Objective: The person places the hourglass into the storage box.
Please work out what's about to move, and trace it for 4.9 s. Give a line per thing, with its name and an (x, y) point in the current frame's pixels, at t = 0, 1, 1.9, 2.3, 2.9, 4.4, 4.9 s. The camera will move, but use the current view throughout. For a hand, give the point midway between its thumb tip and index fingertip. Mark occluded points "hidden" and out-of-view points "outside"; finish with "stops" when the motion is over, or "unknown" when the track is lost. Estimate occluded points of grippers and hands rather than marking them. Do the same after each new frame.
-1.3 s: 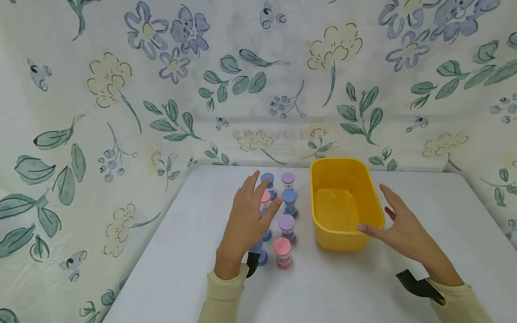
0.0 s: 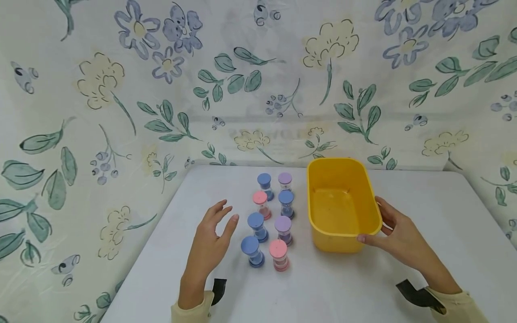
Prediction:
blue hourglass: (253, 251) (253, 251) (253, 252) (254, 251) (250, 245) (272, 187) (290, 175)
left hand: (223, 211) (234, 238) (240, 243) (240, 243) (235, 237) (254, 179) (271, 165)

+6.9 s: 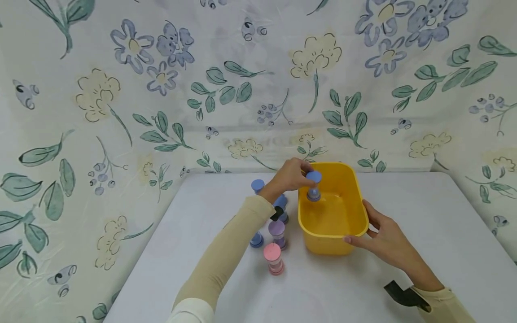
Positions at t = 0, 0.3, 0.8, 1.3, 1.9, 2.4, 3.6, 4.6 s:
left hand: (301, 179) (304, 179) (305, 181) (306, 182) (305, 184) (304, 189) (303, 179) (236, 180)

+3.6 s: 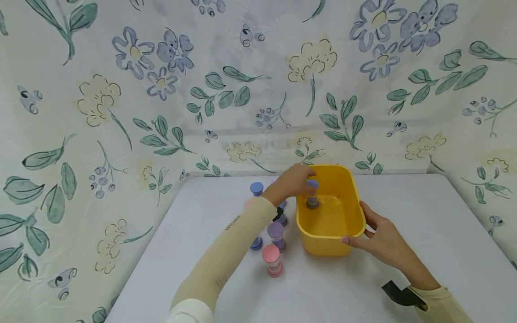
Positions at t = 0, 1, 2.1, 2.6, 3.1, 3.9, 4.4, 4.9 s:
pink hourglass: (251, 207) (251, 207) (256, 212) (255, 212) (245, 200) (254, 184) (267, 181) (283, 179)
left hand: (301, 181) (235, 182) (240, 205) (241, 205) (228, 192) (236, 176) (248, 173) (266, 171)

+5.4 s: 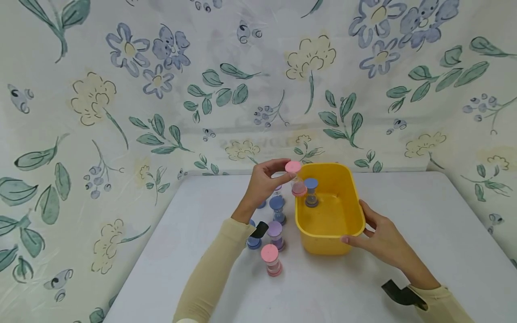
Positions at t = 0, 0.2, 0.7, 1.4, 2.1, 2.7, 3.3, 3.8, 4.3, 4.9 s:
pink hourglass: (296, 179) (301, 179) (310, 190) (310, 194) (310, 194) (312, 201) (312, 203) stops
left hand: (279, 168) (284, 168) (295, 180) (296, 185) (298, 189) (301, 195) (296, 199) (296, 200) (296, 201) (291, 185)

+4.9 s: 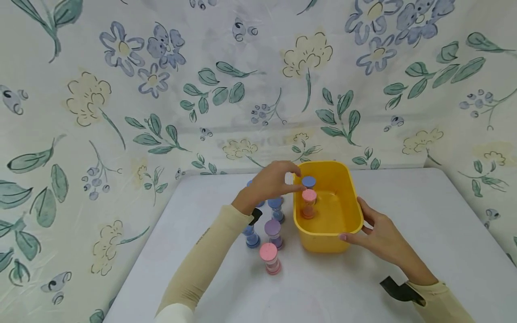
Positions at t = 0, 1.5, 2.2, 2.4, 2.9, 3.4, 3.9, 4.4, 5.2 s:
blue hourglass: (251, 236) (251, 236) (249, 234) (249, 234) (248, 232) (246, 215) (255, 198) (267, 186) (289, 170)
left hand: (289, 183) (228, 210) (234, 223) (235, 224) (235, 223) (232, 206) (240, 189) (252, 176) (276, 158)

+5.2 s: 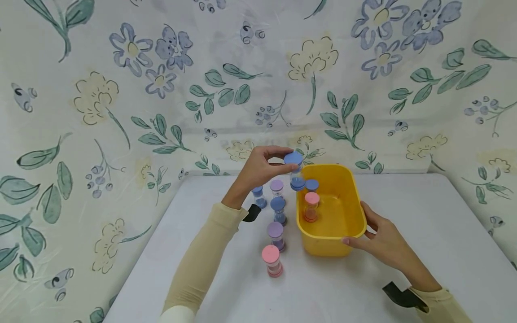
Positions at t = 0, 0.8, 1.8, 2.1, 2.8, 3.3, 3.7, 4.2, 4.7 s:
blue hourglass: (296, 171) (324, 169) (334, 183) (335, 185) (336, 190) (335, 193) stops
left hand: (281, 160) (312, 158) (322, 173) (322, 176) (323, 184) (322, 184) (320, 186) (319, 180) (313, 169)

